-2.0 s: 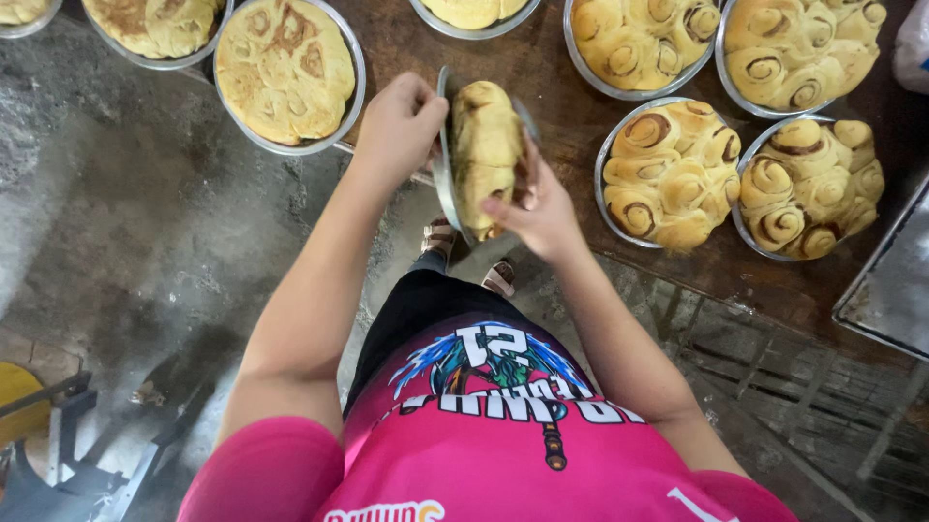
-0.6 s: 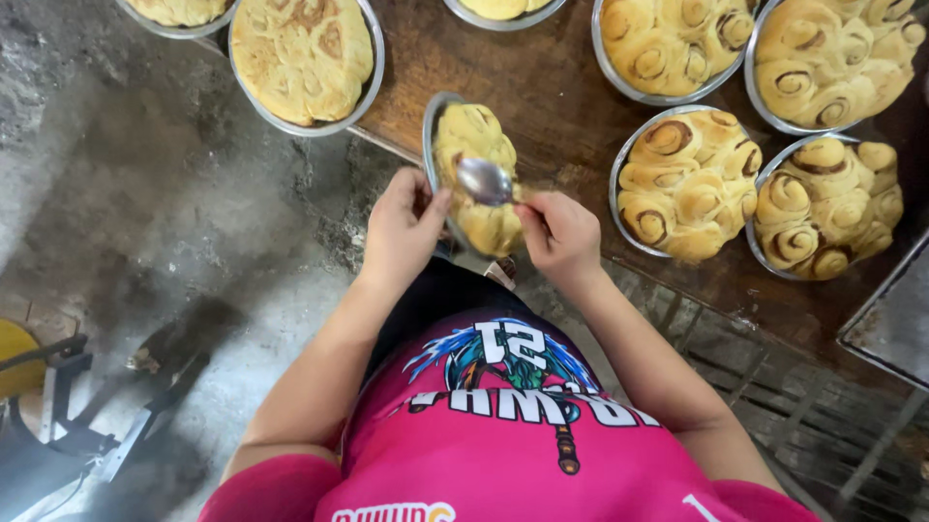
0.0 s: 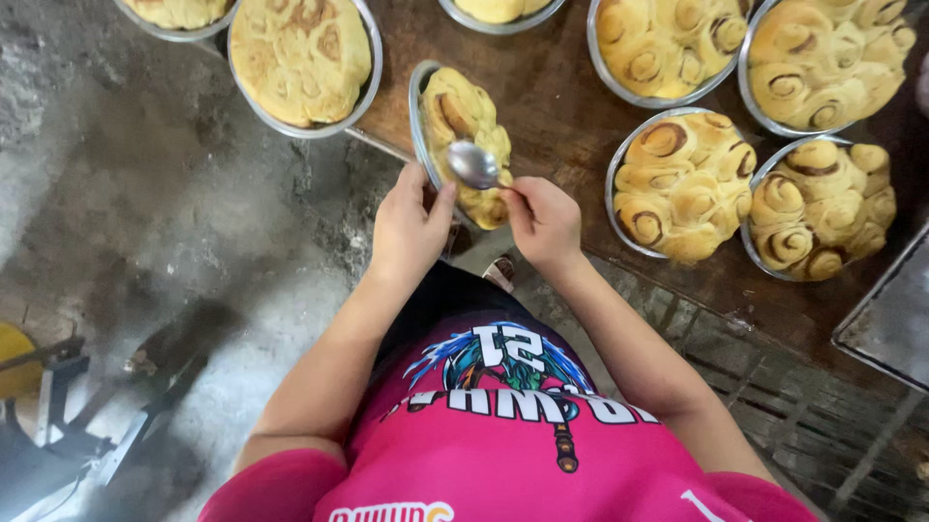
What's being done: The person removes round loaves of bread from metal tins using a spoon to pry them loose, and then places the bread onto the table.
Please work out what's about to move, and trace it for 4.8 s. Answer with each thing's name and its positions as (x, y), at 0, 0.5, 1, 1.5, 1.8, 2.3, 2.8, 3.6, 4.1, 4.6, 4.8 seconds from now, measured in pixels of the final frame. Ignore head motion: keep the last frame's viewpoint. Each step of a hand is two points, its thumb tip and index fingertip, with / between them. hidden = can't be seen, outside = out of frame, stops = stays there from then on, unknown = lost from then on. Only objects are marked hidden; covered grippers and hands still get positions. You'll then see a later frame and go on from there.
metal spoon: (482, 170) (498, 185) (486, 191) (477, 177) (485, 206) hidden hidden (509, 92) (593, 157) (592, 224) (674, 267)
round swirl bread loaf: (467, 145) (466, 157) (465, 155) (464, 144) (472, 154) (546, 139) (602, 194) (438, 137) (454, 146) stops
round metal tin: (443, 146) (442, 163) (439, 159) (437, 150) (445, 160) (512, 133) (512, 163) (445, 137) (454, 150) stops
left hand: (454, 189)/(439, 177) (433, 146)/(424, 153) (431, 161)/(409, 156) (442, 191)/(429, 182) (445, 175)/(433, 173) (534, 176)/(520, 167) (479, 222)/(469, 210) (415, 199)/(417, 192) (352, 183)/(357, 179) (370, 208)/(371, 204) (504, 288)/(509, 273)
right hand: (507, 199)/(512, 197) (520, 204)/(527, 206) (511, 205)/(516, 206) (504, 202)/(510, 199) (515, 217)/(523, 217) (529, 190)/(552, 143) (711, 209)/(627, 145) (521, 114)/(489, 125) (557, 182)/(562, 175) (589, 257)/(588, 245) (667, 301)/(660, 288)

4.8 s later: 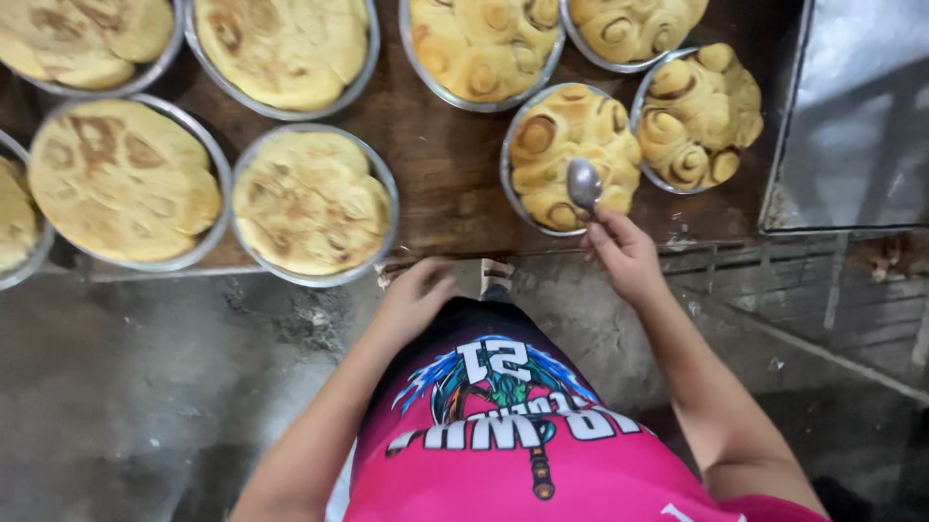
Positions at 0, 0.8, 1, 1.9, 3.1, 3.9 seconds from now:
metal spoon: (586, 191) (603, 191) (597, 198) (571, 221) (553, 225) (574, 207)
round swirl bread loaf: (575, 157) (575, 157) (629, 156) (764, 174) (750, 145) (702, 148)
round metal tin: (569, 158) (569, 158) (623, 157) (735, 176) (724, 147) (677, 152)
left hand: (448, 285)/(445, 267) (514, 224)/(492, 209) (529, 210)/(522, 201) (553, 217)/(539, 205) (559, 155)/(542, 161) (533, 156)/(513, 155)
right hand: (594, 227)/(583, 215) (626, 215)/(623, 210) (623, 220)/(616, 213) (595, 244)/(598, 244) (573, 242)/(581, 247) (582, 222)/(585, 230)

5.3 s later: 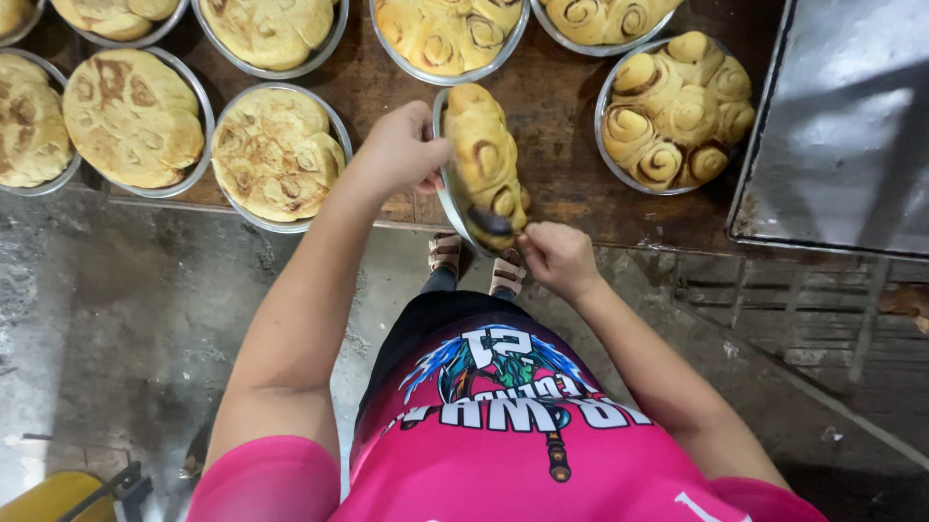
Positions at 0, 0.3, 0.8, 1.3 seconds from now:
metal spoon: (499, 226) (493, 203) (486, 229) (502, 206)
left hand: (447, 144)/(437, 141) (478, 196)/(452, 185) (444, 153)/(429, 157) (433, 180)/(421, 152)

